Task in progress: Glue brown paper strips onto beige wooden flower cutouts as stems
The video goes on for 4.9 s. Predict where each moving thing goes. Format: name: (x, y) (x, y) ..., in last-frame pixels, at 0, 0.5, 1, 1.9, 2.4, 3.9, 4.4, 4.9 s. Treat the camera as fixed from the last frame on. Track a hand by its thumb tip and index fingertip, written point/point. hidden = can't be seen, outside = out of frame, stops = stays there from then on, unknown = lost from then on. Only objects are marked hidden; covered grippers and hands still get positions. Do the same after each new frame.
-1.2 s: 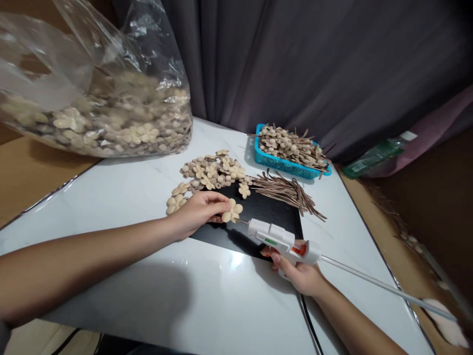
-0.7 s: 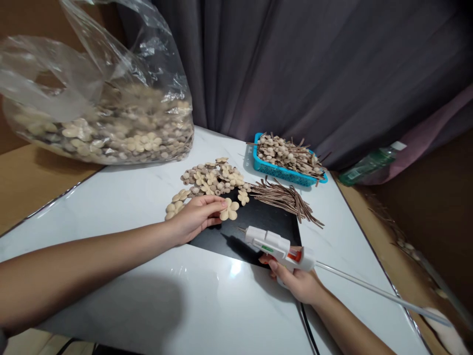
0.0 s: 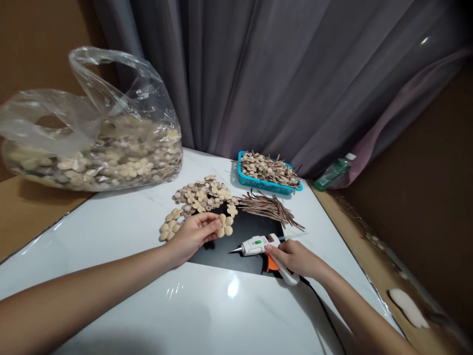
white hot glue gun: (267, 246) (280, 257) stops
beige wooden flower cutout: (225, 226) (223, 224) (224, 223) (241, 270) (238, 265) (236, 285) (239, 277) (238, 274)
brown paper strip: hidden hidden (276, 198) (238, 243) (234, 246) (243, 236) stops
left hand: (222, 221)/(222, 220) (224, 219)/(221, 222) (223, 219)/(221, 220) (238, 262)/(236, 267) (234, 262)/(232, 266) (234, 278)/(230, 280) (235, 273)/(234, 275) (236, 267)/(230, 273)
right hand: (266, 249)/(288, 265) (261, 211)/(261, 206) (271, 198)/(271, 196) (236, 228)/(236, 227) (231, 234)/(233, 233) (251, 218)/(254, 222) (248, 221)/(253, 224) (247, 227)/(256, 224)

